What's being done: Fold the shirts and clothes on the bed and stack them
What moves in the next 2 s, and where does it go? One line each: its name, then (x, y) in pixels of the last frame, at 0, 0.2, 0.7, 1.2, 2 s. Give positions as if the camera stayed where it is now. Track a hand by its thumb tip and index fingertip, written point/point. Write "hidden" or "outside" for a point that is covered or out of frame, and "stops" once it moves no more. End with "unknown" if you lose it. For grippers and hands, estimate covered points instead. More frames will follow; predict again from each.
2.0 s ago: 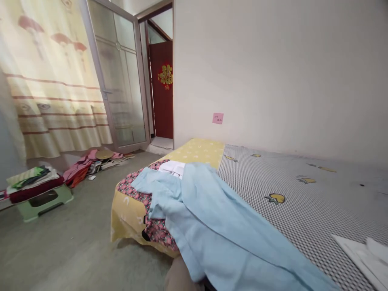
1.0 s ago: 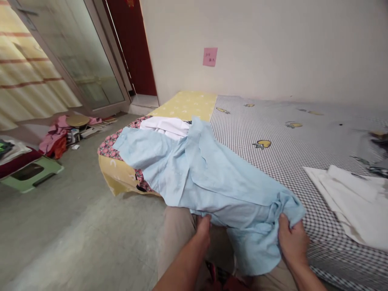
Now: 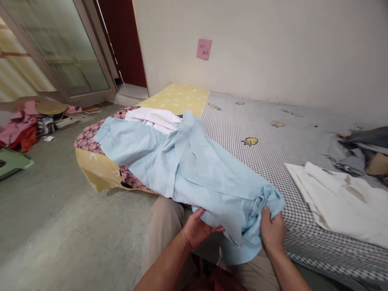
light blue shirt: (194, 167) (194, 169) (194, 173) stops
left hand: (206, 206)/(214, 208) (196, 206)/(207, 206) (191, 224)/(206, 214) (195, 216)/(198, 203) (196, 213)/(199, 205)
right hand: (264, 208)/(263, 207) (264, 207)/(263, 207) (264, 207)/(264, 204) (265, 206)/(262, 203) (275, 214)/(282, 203)

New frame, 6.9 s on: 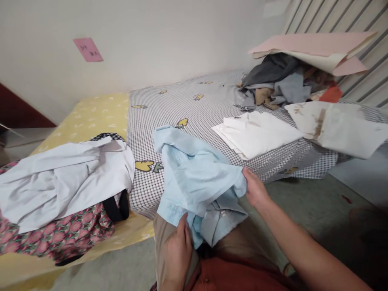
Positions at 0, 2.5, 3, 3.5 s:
light blue shirt: (199, 179) (179, 164) (175, 160) (171, 156)
right hand: (240, 168)/(235, 173) outside/(376, 96) unknown

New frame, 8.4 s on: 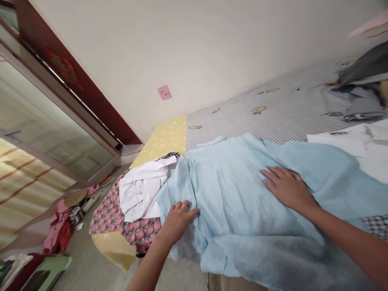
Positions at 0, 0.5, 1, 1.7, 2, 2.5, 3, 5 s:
light blue shirt: (236, 202) (233, 200) (237, 198) (232, 192) (232, 192) (232, 192) (232, 192) (243, 209)
left hand: (184, 216)/(196, 212) (138, 189)/(137, 188) (179, 186)/(184, 176) (185, 190)/(185, 181) (184, 193)/(185, 185) (183, 189)/(184, 182) (197, 167)/(198, 158) (175, 250)/(180, 243)
right hand: (266, 180)/(262, 172) (266, 180)/(262, 172) (266, 179)/(261, 172) (267, 180)/(260, 172) (266, 187)/(258, 176) (265, 181)/(258, 172) (265, 183)/(258, 172) (325, 236)/(314, 238)

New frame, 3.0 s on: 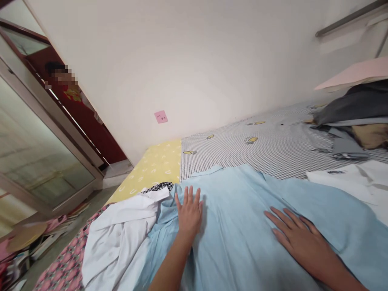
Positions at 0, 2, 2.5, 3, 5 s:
light blue shirt: (236, 234) (255, 273) outside outside (271, 285)
left hand: (194, 203)/(195, 192) outside outside outside outside
right hand: (276, 229)/(265, 213) outside unknown

